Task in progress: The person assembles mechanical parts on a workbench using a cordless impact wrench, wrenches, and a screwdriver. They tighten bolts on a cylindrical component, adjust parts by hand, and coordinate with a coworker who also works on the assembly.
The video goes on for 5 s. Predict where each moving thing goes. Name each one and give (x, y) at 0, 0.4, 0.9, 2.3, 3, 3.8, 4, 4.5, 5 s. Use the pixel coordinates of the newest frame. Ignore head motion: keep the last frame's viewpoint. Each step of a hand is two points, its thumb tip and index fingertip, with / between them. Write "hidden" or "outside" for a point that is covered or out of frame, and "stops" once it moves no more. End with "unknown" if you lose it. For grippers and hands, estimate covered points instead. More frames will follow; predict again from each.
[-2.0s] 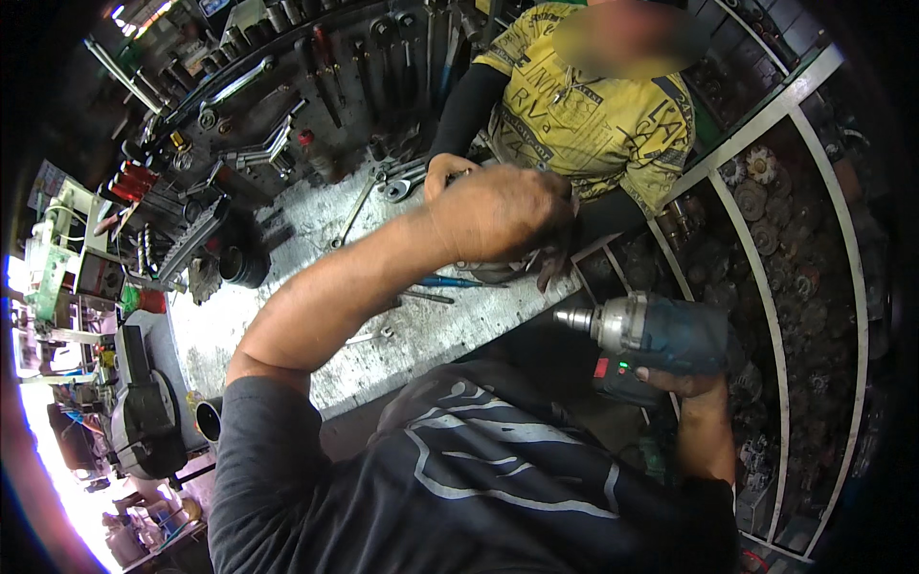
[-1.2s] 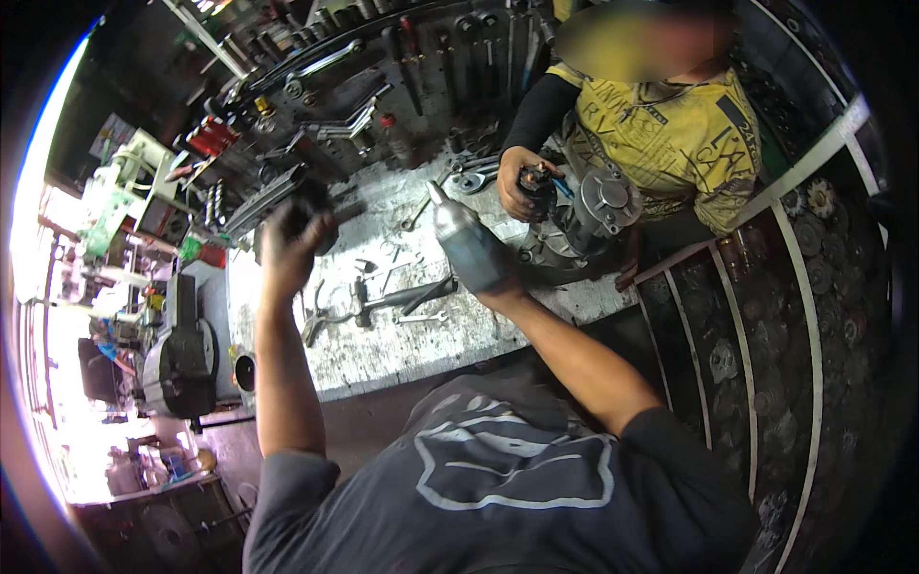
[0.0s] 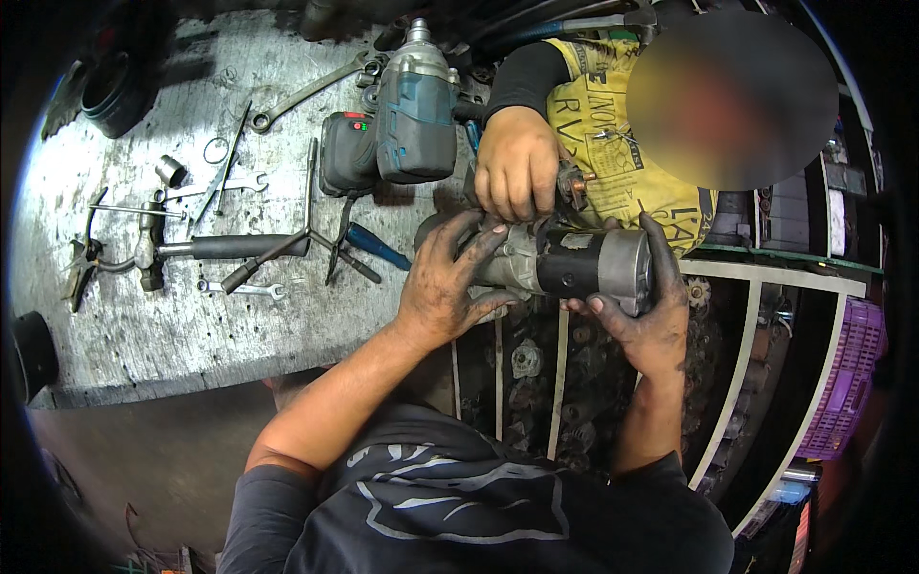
starter motor: (543, 258) (548, 258) (562, 256) (589, 243) (574, 254) (574, 254) (574, 254) (574, 254) (544, 228)
long through bolt: (136, 210) (136, 210) (136, 210) (136, 210) hidden hidden hidden (584, 372) (706, 356)
left hand: (503, 300)/(505, 227) (497, 294)/(499, 228) (511, 328)/(526, 267) (549, 258)/(562, 211) (509, 305)/(525, 248) (143, 232)/(142, 217) (143, 230)/(143, 220) (509, 362)/(535, 364) (504, 293)/(509, 268)
right hand: (591, 301)/(642, 220) (588, 287)/(639, 218) (625, 355)/(653, 216) (570, 271)/(613, 200) (647, 292)/(658, 226) (351, 367)/(348, 324) (349, 381)/(350, 335) (590, 395)/(595, 379) (713, 350)/(708, 331)

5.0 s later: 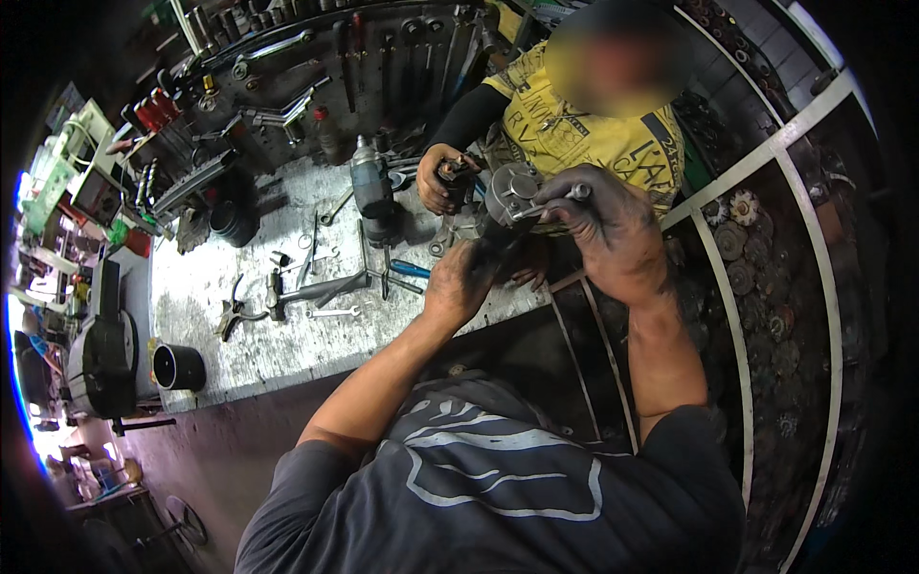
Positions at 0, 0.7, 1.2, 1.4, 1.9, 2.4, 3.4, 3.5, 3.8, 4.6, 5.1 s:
long through bolt: (543, 208) (500, 236) (495, 237) (495, 237) (496, 235) (509, 235) (494, 230) (493, 230) (482, 225) (470, 222) (466, 219)
left hand: (496, 269)/(487, 248) (492, 266)/(485, 252) (474, 272)/(471, 257) (467, 265)/(462, 248) (469, 278)/(465, 262) (490, 265)/(481, 256) (488, 273)/(476, 260) (488, 273)/(475, 259) (494, 266)/(473, 249) (495, 267)/(476, 224) (497, 272)/(476, 227)
right hand: (552, 200)/(551, 192) (520, 219)/(516, 194) (521, 212)/(536, 193) (520, 217)/(529, 195) (531, 221)/(525, 201) (520, 220)/(530, 210) (538, 222)/(530, 213) (539, 222)/(529, 213) (538, 218)/(523, 200) (547, 218)/(537, 205) (535, 224)/(536, 204)

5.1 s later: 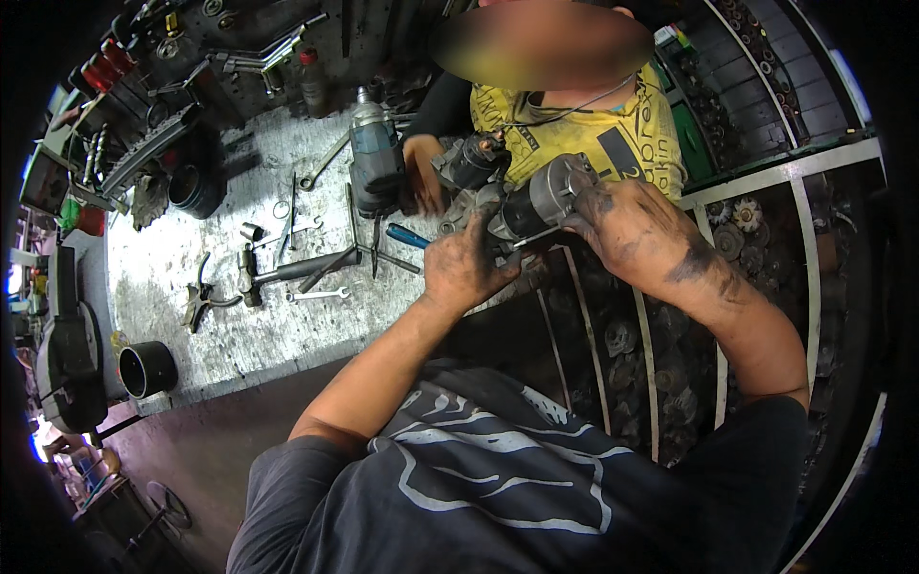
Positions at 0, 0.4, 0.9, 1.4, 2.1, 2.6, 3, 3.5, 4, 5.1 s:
right hand: (580, 225)/(582, 202) (590, 233)/(582, 203) (597, 237)/(574, 209) (597, 239)/(572, 213) (582, 248)/(566, 229) (591, 224)/(584, 202) (603, 230)/(589, 202) (589, 236)/(576, 205) (597, 233)/(584, 216) (559, 221)/(579, 210)

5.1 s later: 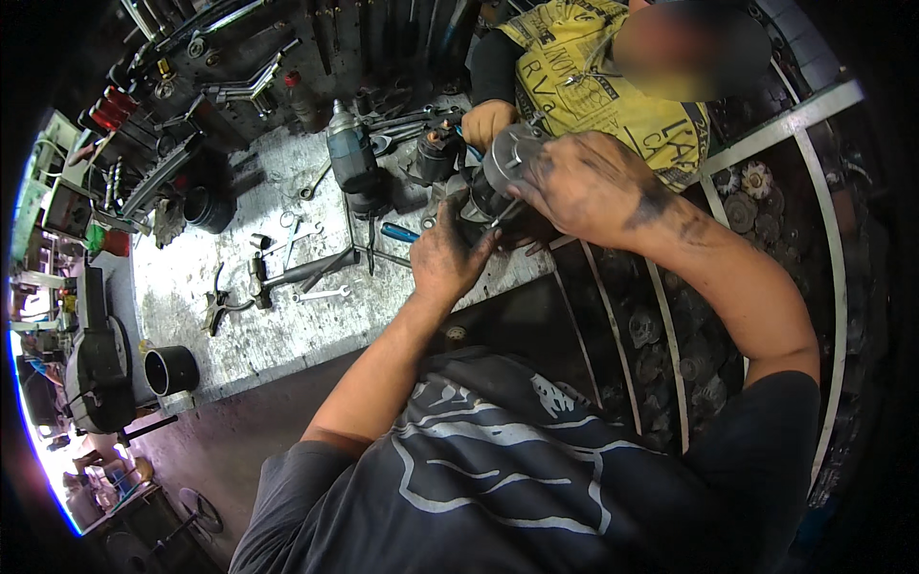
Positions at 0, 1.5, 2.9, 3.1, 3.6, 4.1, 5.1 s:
cordless impact wrench: (353, 158) (353, 158) (361, 300) (376, 312) (547, 338) (660, 172) (636, 170)
small steel socket: hidden hidden (319, 263) (330, 267) (448, 300) (553, 184) (548, 195)
left hand: (492, 237)/(457, 193) (236, 306)/(219, 288) (297, 267)/(290, 254) (308, 276)/(303, 261) (456, 326)/(445, 288) (542, 211)/(541, 169) (515, 212)/(540, 141)
right hand: (521, 197)/(547, 184) (418, 310)/(397, 273) (373, 317)/(354, 278) (391, 339)/(375, 300) (542, 382)/(534, 330) (645, 237)/(643, 197) (633, 227)/(628, 193)

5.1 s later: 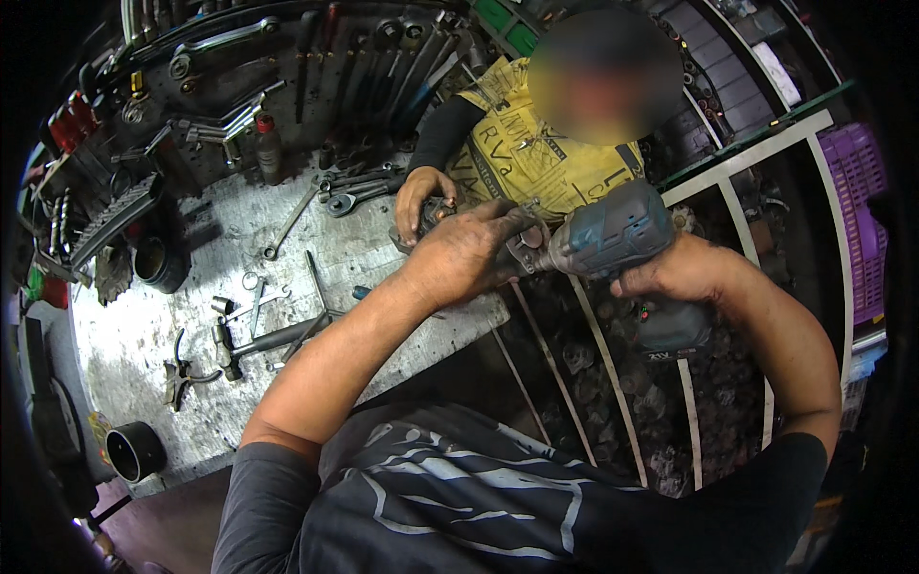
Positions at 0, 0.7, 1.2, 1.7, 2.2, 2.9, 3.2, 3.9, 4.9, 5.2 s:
cordless impact wrench: (613, 247) (618, 188) (605, 179) (600, 177) (594, 178) (622, 208) (607, 232) (596, 238) (590, 184) (588, 183)
small steel socket: (528, 263) (539, 201) (530, 202) (531, 198) (524, 199) (544, 247) (529, 265) (524, 266) (523, 207) (523, 205)
left hand: (506, 280)/(529, 219) (537, 218)/(531, 187) (529, 217)/(522, 204) (530, 211)/(522, 199) (515, 207)/(516, 196) (536, 265)/(536, 238) (529, 278)/(529, 253) (524, 283)/(538, 248) (524, 217)/(514, 201) (522, 215)/(514, 207)
right hand: (615, 292)/(602, 263) (618, 224)/(611, 209) (604, 215)/(594, 207) (602, 207)/(599, 205) (599, 213)/(597, 209) (631, 260)/(607, 221) (612, 283)/(598, 252) (613, 281)/(595, 247) (590, 220)/(590, 218) (591, 222)/(596, 223)

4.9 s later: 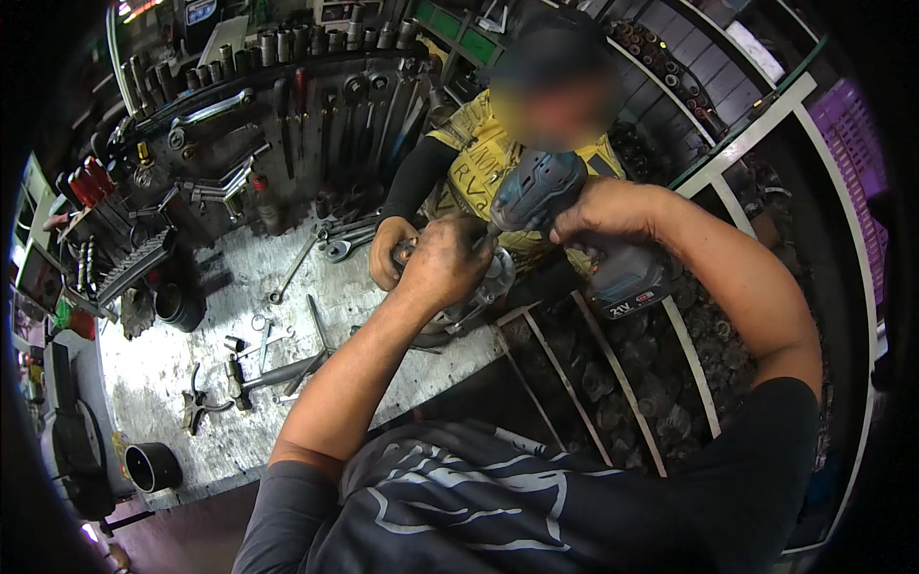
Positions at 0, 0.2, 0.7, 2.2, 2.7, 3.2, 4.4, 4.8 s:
cordless impact wrench: (549, 201) (545, 200) (544, 199) (131, 373) (127, 362) (132, 372) hidden hidden
blue-handled screwdriver: (358, 328) (358, 328) (358, 328) (358, 328) (371, 344) (384, 359) hidden hidden
left hand: (490, 244)/(482, 229) (487, 241)/(482, 234) (480, 236)/(480, 235) (146, 380)/(122, 393) (127, 363)/(101, 376) (211, 352)/(176, 330) (534, 440)/(536, 428) (583, 436)/(586, 428)
right hand: (555, 238)/(560, 235) (556, 239)/(565, 240) (559, 237)/(564, 231) (486, 404)/(474, 369) (358, 332)/(361, 320) (380, 394)/(370, 372) (628, 543)/(643, 540) (721, 546)/(727, 546)

